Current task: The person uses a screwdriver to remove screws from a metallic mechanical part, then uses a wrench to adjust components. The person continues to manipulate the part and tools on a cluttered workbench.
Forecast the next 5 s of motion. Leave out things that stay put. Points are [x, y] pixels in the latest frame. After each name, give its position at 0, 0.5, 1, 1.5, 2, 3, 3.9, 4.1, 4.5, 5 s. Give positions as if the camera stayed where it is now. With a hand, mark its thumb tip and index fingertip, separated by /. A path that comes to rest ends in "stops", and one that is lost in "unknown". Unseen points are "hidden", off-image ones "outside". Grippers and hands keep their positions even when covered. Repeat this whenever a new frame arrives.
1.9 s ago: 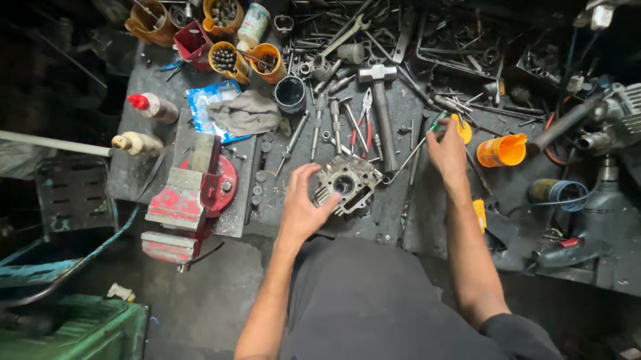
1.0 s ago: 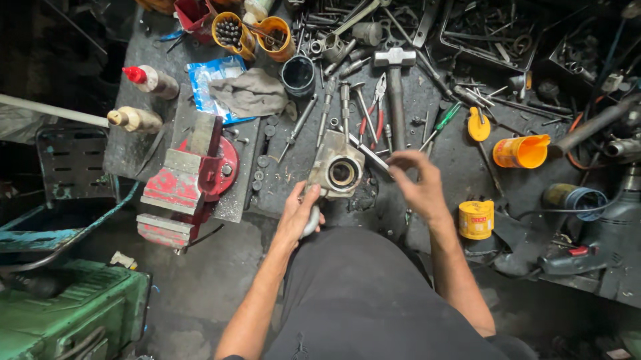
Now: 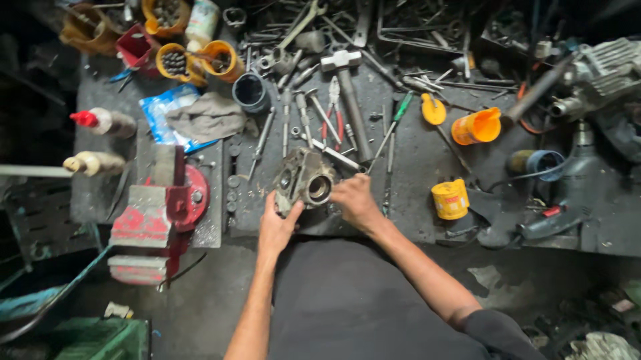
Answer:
metal engine cylinder head with intake pipe: [304, 180] [307, 179] [305, 180] [300, 181] [306, 183] [319, 176] [310, 181] stops
thin flat metal scraper blade: [119, 190] [119, 190] [119, 190] [119, 190] [119, 190] [119, 190] [133, 182] [135, 180] [88, 215] [376, 164]
left hand: [301, 204]/[280, 190] [311, 200]/[284, 187] [309, 205]/[272, 189] [293, 198]/[275, 176] [298, 169]/[304, 160] [297, 139]/[301, 134] [136, 187]/[121, 185] [136, 191]/[121, 190] [93, 251]/[75, 237] [322, 167]/[324, 160]
right hand: [341, 199]/[332, 196] [335, 200]/[331, 189] [328, 207]/[320, 198] [310, 212]/[300, 202] [311, 210]/[300, 198] [348, 192]/[343, 180] [352, 168]/[359, 162] [349, 174]/[356, 168] [364, 185]/[371, 179] [366, 170]/[361, 160]

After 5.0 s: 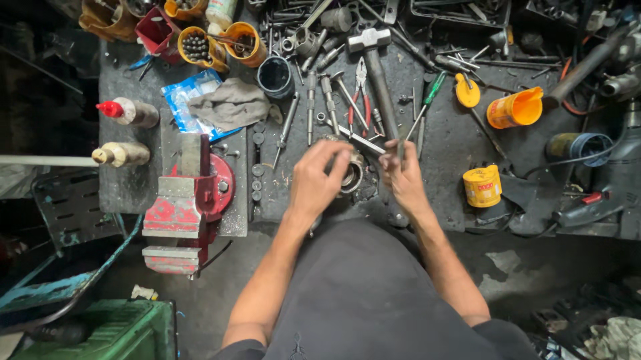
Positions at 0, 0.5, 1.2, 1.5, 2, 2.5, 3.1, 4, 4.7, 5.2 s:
thin flat metal scraper blade: [401, 150] [353, 186] [359, 174] [354, 178] [346, 190] [346, 181] [343, 182] [346, 188] [351, 181] [361, 191]
left hand: [348, 154]/[350, 147] [324, 141]/[338, 137] [332, 143]/[340, 139] [331, 146]/[336, 140] [328, 149]/[330, 142] stops
right hand: [391, 156]/[384, 146] [357, 192]/[357, 182] [366, 176]/[366, 170] [362, 183]/[360, 176] [349, 199]/[348, 191] [348, 189]/[347, 183] [347, 190]/[347, 182] [349, 198]/[347, 190] [356, 186]/[356, 182] [368, 191]/[369, 182]

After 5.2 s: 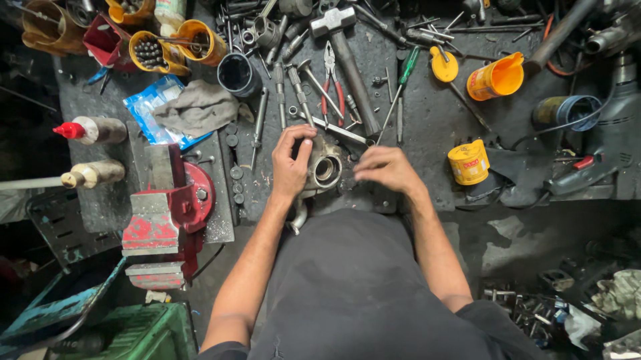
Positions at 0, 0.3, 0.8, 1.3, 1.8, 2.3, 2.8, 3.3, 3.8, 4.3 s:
metal engine cylinder head with intake pipe: [322, 166] [323, 166] [323, 166] [322, 167] [321, 168] [317, 164] [296, 169] [292, 174] [305, 182] [318, 177]
thin flat metal scraper blade: [350, 178] [350, 182] [357, 171] [358, 155] [349, 157] [362, 148] [375, 137] [355, 134] [354, 138] [368, 131]
left hand: [308, 140]/[311, 135] [313, 144]/[311, 136] [313, 142]/[312, 136] [312, 143]/[312, 137] [311, 142]/[311, 136] [303, 166]/[284, 143] [267, 164]/[276, 154] [310, 193]/[260, 166] [311, 197]/[278, 162] [314, 150]/[294, 128]
right hand: [358, 178]/[357, 168] [362, 184]/[360, 175] [368, 165]/[368, 159] [370, 160]/[370, 154] [364, 164]/[364, 155] [374, 148]/[379, 145] [379, 132]/[383, 127] [358, 141]/[361, 135] [351, 142]/[353, 136] [370, 132]/[371, 126]

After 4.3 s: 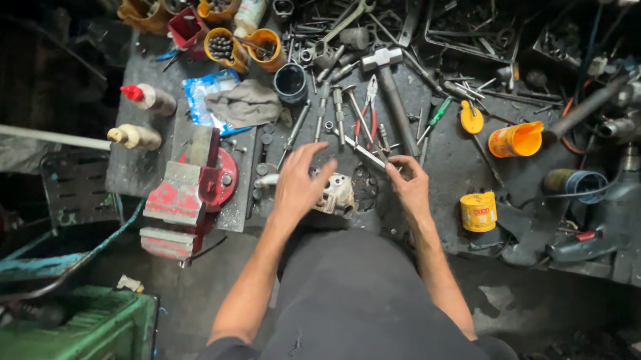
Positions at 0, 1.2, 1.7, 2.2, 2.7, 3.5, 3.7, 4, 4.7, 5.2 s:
metal engine cylinder head with intake pipe: [334, 193] [342, 196] stops
thin flat metal scraper blade: [386, 165] [366, 183] [375, 182] [375, 198] [372, 197] [356, 183] [370, 201] [353, 188] [354, 186] [356, 194]
left hand: [336, 167]/[323, 143] [336, 220]/[336, 169] [341, 221]/[341, 178] stops
right hand: [388, 166]/[390, 161] [379, 186]/[377, 178] [387, 177]/[383, 170] [387, 195]/[382, 189] [383, 196]/[378, 192] [374, 194]/[370, 191] [377, 200]/[372, 196] [364, 188]/[362, 181] [363, 186]/[363, 178] [364, 193]/[362, 185]

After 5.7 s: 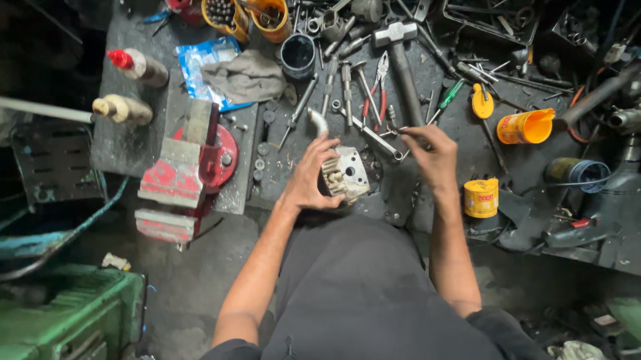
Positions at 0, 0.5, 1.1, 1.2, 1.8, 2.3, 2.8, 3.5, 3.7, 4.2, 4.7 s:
metal engine cylinder head with intake pipe: [344, 174] [343, 185] [343, 181] [344, 178] [331, 158] [348, 154] [341, 159] stops
thin flat metal scraper blade: [394, 131] [400, 150] [398, 145] [395, 145] [388, 132] [367, 159] [357, 171] [358, 163] [349, 169] [352, 168] [352, 157]
left hand: [340, 196]/[336, 155] [317, 183]/[312, 149] [299, 177]/[315, 168] [298, 177]/[306, 171] [335, 189]/[299, 160] [353, 188]/[313, 163] [343, 193]/[307, 165] [296, 171]/[301, 136] [288, 152]/[272, 131] [305, 150]/[287, 139] [304, 151]/[284, 142]
right hand: [405, 138]/[409, 128] [408, 160]/[408, 152] [407, 148]/[405, 139] [403, 149]/[400, 141] [401, 144]/[401, 132] [376, 166]/[378, 156] [368, 171]/[366, 163] [364, 169]/[363, 159] [355, 174]/[354, 164] [361, 166]/[360, 156] [360, 162]/[362, 152]

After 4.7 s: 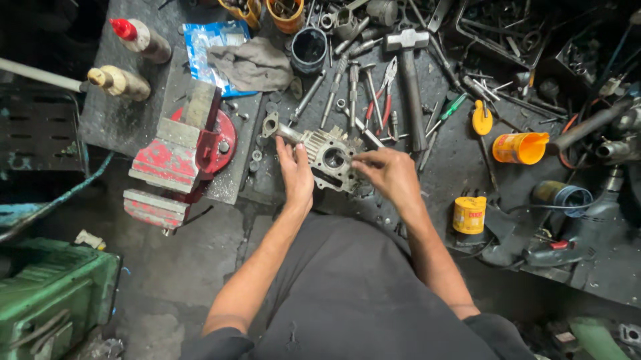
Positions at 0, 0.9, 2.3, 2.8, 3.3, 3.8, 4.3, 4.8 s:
metal engine cylinder head with intake pipe: [332, 158] [337, 161] [338, 160] [338, 158] [337, 155] [338, 149] [341, 148] [345, 152]
thin flat metal scraper blade: [349, 158] [351, 181] [361, 174] [365, 175] [366, 148] [365, 165] [363, 164] [375, 142]
left hand: [301, 147]/[281, 135] [349, 126]/[331, 102] [340, 119]/[330, 96] [339, 117]/[329, 92] [340, 113]/[331, 86] [341, 105]/[332, 80] [345, 105]/[335, 79] [350, 108]/[339, 81]
right hand: [356, 164]/[360, 154] [357, 180]/[357, 173] [368, 169]/[368, 159] [371, 176]/[372, 166] [378, 155]/[382, 146] [374, 163]/[376, 154] [374, 168]/[371, 158] [387, 151]/[389, 142]

